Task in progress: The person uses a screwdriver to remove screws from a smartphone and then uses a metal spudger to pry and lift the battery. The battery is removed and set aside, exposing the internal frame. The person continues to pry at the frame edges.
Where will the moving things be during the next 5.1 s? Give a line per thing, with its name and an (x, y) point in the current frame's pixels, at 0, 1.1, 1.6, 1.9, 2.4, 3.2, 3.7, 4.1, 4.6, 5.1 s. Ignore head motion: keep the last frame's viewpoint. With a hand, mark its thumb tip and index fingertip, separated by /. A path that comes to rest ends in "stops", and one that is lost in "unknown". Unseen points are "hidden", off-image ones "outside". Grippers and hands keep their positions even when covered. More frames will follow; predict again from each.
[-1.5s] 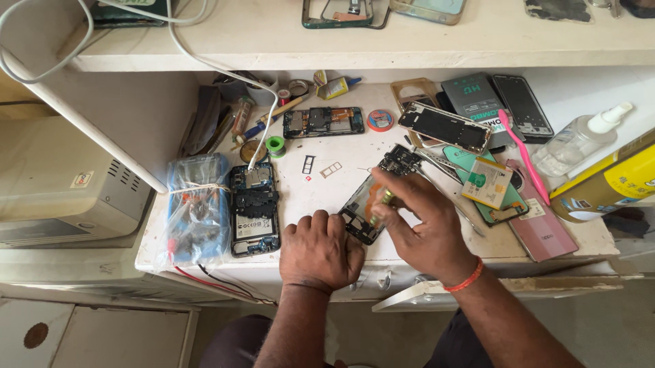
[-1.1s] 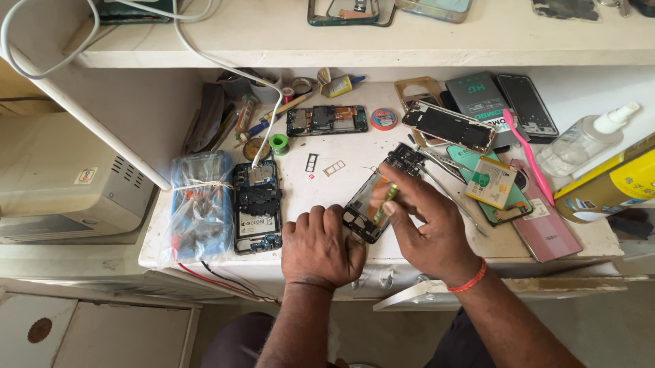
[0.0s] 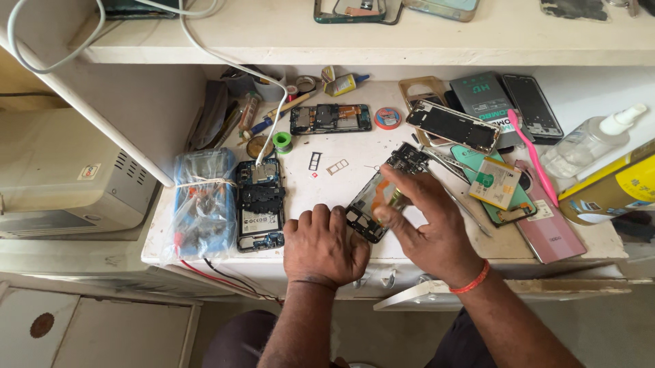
right hand: (380, 213)/(386, 167) (387, 212)/(388, 167) (387, 211)/(392, 167) (385, 212)/(389, 167) (382, 212)/(384, 170) (378, 217)/(369, 176) (375, 219)/(373, 176) (376, 222)/(376, 172) (377, 217)/(377, 169) (375, 211)/(372, 173)

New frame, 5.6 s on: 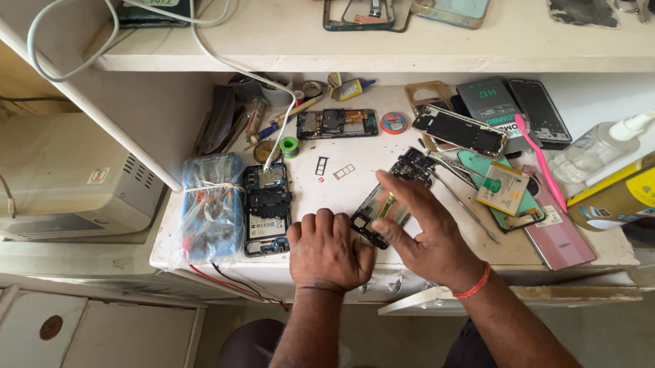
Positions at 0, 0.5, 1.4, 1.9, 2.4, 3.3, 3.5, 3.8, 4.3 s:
right hand: (382, 221)/(385, 175) (389, 216)/(395, 169) (385, 221)/(389, 170) (385, 218)/(389, 169) (386, 219)/(392, 171) (382, 215)/(385, 169) (382, 215)/(384, 169) (376, 222)/(372, 177) (376, 218)/(366, 178)

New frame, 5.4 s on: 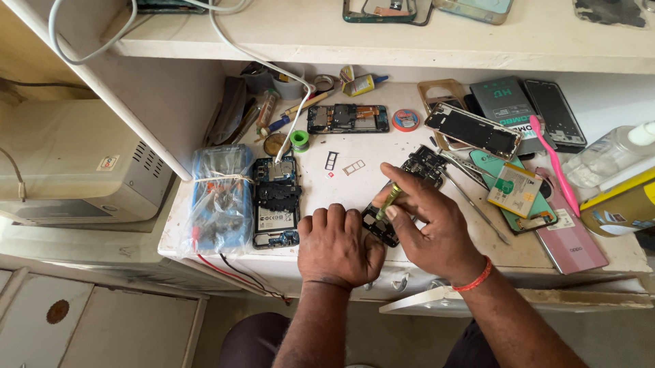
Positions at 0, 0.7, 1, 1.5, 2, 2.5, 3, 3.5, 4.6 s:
green precision screwdriver: (388, 201) (385, 201) (390, 198) (392, 200) (386, 200) (389, 201) (395, 195) (396, 182) (380, 183)
right hand: (386, 213)/(383, 169) (385, 213)/(382, 168) (387, 210)/(392, 162) (382, 211)/(388, 165) (380, 217)/(385, 163) (383, 215)/(387, 165) (386, 210)/(395, 161) (388, 196)/(399, 152) (379, 193)/(376, 154)

